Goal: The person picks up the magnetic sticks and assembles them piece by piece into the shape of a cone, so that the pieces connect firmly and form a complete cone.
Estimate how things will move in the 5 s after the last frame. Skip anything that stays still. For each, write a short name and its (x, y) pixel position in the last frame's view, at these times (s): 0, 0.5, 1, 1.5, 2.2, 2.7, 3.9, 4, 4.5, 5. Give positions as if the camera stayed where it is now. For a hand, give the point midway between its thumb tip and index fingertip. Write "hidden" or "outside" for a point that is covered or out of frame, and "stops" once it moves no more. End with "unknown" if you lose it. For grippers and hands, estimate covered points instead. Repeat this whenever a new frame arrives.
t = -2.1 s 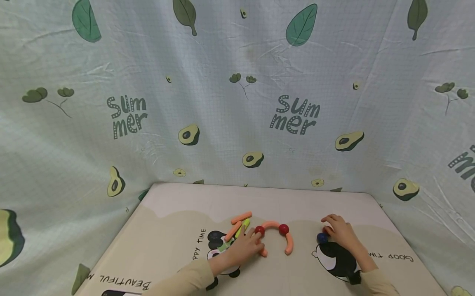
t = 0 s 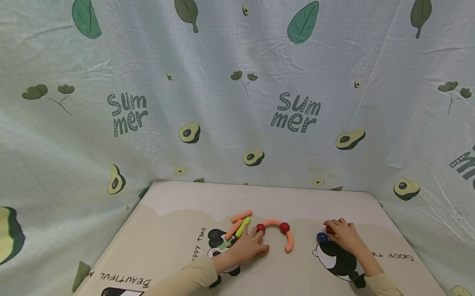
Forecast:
red magnetic ball: (330, 229) (328, 226) (316, 226) (305, 231) (293, 236) (286, 240) (275, 243) stops
right hand: (323, 230) (322, 225) (309, 226) (299, 232) (287, 238) (280, 241) (270, 244) (270, 244) (272, 245) (280, 241)

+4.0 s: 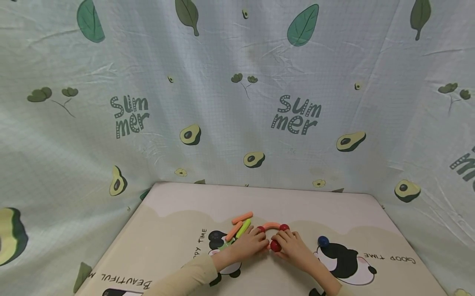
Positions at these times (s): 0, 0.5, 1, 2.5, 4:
right hand: (270, 246) (272, 247) (280, 243) (283, 248) (281, 249)

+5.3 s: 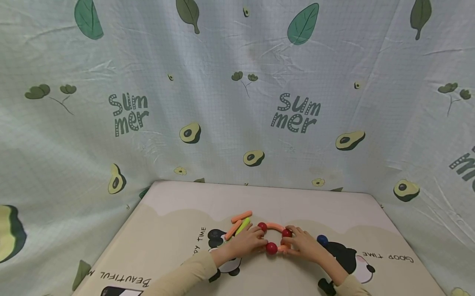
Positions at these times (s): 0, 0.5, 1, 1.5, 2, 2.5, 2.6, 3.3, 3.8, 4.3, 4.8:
straight orange magnetic stick: (241, 216) (241, 216) (241, 216) (241, 216) (241, 216) (241, 216) (241, 216) (246, 214) (244, 214) (231, 213) (230, 213)
left hand: (262, 248) (263, 247) (262, 248) (259, 245) (250, 236) (246, 221) (246, 218) (242, 220) (240, 220) (231, 217) (228, 216)

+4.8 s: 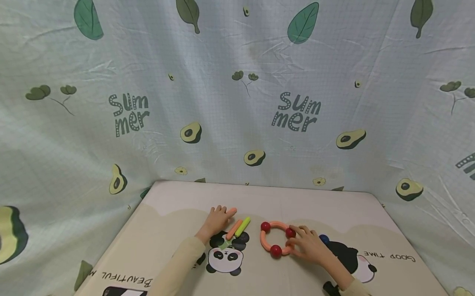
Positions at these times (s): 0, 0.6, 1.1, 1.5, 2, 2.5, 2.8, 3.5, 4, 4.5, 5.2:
straight orange magnetic stick: (230, 213) (231, 210) (235, 208) (239, 208) (248, 210) (255, 211) (261, 209) (265, 210) (265, 213) stops
left hand: (229, 216) (227, 212) (231, 208) (236, 210) (245, 211) (254, 210) (258, 207) (262, 208) (263, 211) stops

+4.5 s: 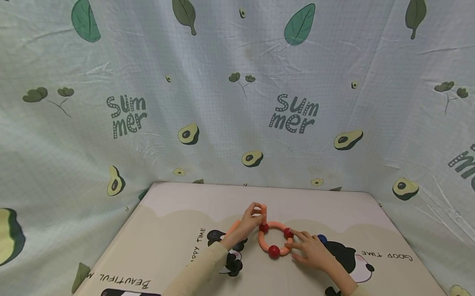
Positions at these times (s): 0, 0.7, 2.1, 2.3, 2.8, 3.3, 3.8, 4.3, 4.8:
left hand: (261, 212) (259, 213) (236, 220) (235, 220) (234, 223) (232, 226) stops
right hand: (285, 251) (285, 251) (285, 251) (285, 251) (285, 251) (286, 237) stops

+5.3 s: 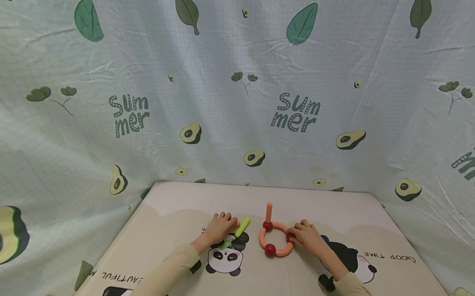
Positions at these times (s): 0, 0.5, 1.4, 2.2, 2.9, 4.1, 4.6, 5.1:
straight orange magnetic stick: (237, 224) (239, 223) (251, 227) (264, 230) (278, 228) (290, 223) stops
left hand: (231, 225) (234, 227) (250, 226) (264, 227) (277, 221) (288, 214) stops
right hand: (285, 236) (285, 237) (288, 238) (287, 239) (287, 256) (283, 262) stops

